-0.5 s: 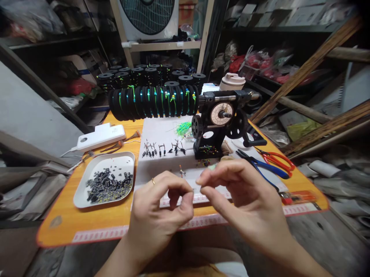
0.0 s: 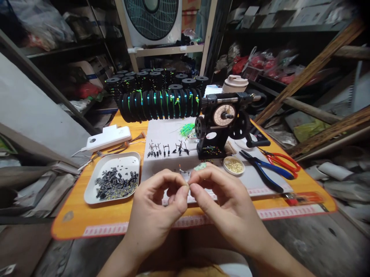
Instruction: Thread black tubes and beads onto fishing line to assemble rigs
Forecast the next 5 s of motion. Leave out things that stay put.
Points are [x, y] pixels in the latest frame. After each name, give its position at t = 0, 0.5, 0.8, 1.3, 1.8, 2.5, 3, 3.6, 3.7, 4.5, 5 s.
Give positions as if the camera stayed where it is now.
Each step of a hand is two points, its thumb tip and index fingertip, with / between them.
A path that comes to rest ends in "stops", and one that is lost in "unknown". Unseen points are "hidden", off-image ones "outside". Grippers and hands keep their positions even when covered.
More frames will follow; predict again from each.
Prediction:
left hand: [186, 188]/[186, 194] [186, 186]/[186, 193] [185, 186]/[185, 192] [188, 189]/[185, 194] [188, 188]/[186, 193] [181, 186]/[187, 192] [186, 187]/[190, 193] [197, 184]/[201, 188] [197, 184]/[200, 188] [190, 185]/[190, 188] [185, 187]/[191, 187]
right hand: [191, 185]/[190, 190] [193, 188]/[186, 184] [191, 186]/[187, 193] [202, 189]/[196, 194] [196, 195]/[192, 177] [213, 184]/[212, 189] [215, 190]/[212, 191] [212, 191]/[201, 183] [211, 190]/[199, 184] [197, 185]/[193, 189] [196, 185]/[194, 193]

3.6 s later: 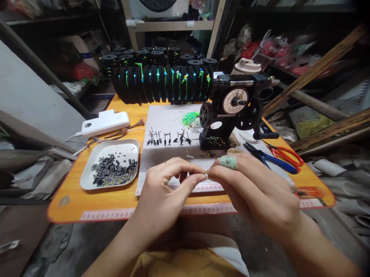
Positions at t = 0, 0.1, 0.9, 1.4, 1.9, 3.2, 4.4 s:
fishing line rig with black tube: [188, 158] [188, 158] [183, 158] [180, 159] [184, 160] [179, 165] [185, 169]
left hand: [201, 174]/[205, 178] [201, 174]/[205, 179] [193, 175]/[194, 178] [187, 177]/[196, 177] [185, 178]/[189, 181] [188, 183]/[196, 184] [192, 187]/[194, 189]
right hand: [217, 182]/[205, 173] [216, 181]/[204, 174] [201, 175]/[198, 179] [200, 175]/[198, 183] [198, 176]/[194, 180] [204, 181]/[202, 185] [205, 188]/[195, 186]

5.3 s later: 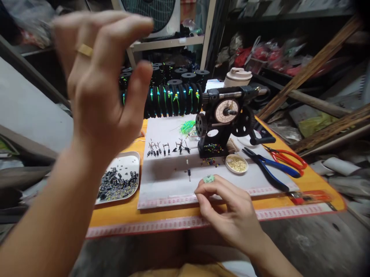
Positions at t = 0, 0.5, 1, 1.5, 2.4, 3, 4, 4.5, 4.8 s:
fishing line rig with black tube: [189, 172] [187, 175] [189, 178] [189, 173] [192, 180] [200, 180] [205, 180] stops
right hand: [201, 195]/[199, 200] [204, 194]/[205, 199] [208, 195]/[209, 200] [210, 196]/[207, 198] [205, 197]/[199, 197] [214, 195]/[208, 195] [217, 197]/[212, 194] [216, 195]/[212, 194] [216, 194]/[213, 196]

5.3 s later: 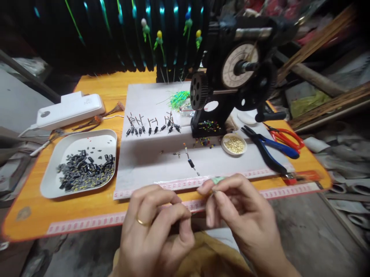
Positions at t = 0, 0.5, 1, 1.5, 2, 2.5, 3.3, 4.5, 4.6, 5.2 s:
red-handled scissors: [284, 136] [284, 136] [284, 136] [284, 136] [284, 136] [284, 136] [330, 263] [259, 261] [259, 261] [275, 173]
fishing line rig with black tube: [191, 163] [200, 186] [193, 178] [192, 184] [188, 180] [200, 189] [187, 180] [190, 184] stops
left hand: [173, 207]/[183, 215] [217, 208]/[225, 212] [214, 200]/[228, 198] [219, 195]/[215, 198] [221, 191]/[217, 190] [226, 199]/[216, 198] [204, 207]/[220, 220] [208, 212]/[233, 235] [208, 214]/[235, 238] [205, 213]/[231, 239]
right hand: [212, 192]/[214, 196] [220, 234]/[222, 241] [226, 239]/[228, 245] [213, 239]/[207, 248] [213, 246]/[211, 269] [262, 215]/[243, 212] [299, 254]/[296, 212] outside outside unknown

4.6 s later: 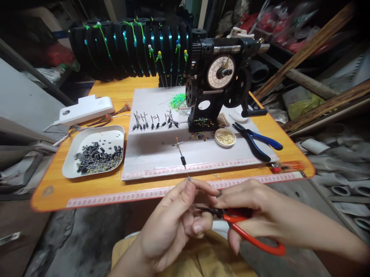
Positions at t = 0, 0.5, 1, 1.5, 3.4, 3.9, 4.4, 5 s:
red-handled scissors: [240, 226] [263, 162] [274, 132] stops
fishing line rig with black tube: [183, 161] [182, 160] [182, 164] [169, 168] [140, 178] hidden hidden [155, 155]
left hand: [196, 180]/[214, 194] [194, 180]/[211, 195] [200, 204]/[217, 225] [181, 184]/[193, 184] unknown

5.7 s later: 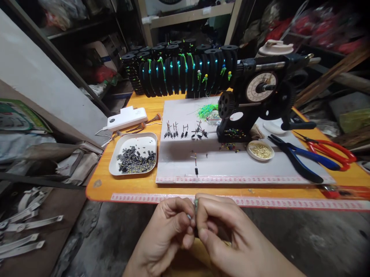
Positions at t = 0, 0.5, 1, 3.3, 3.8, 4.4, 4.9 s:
fishing line rig with black tube: [197, 171] [199, 172] [200, 172] hidden [205, 160] stops
small gold bead: hidden hidden hidden [258, 170] [243, 221] [231, 221] hidden
right hand: [201, 233]/[214, 245] [201, 235]/[214, 244] [193, 221]/[206, 232] [263, 164]/[263, 163] [242, 220]/[248, 217] [237, 221]/[241, 224] [239, 231]/[236, 245]

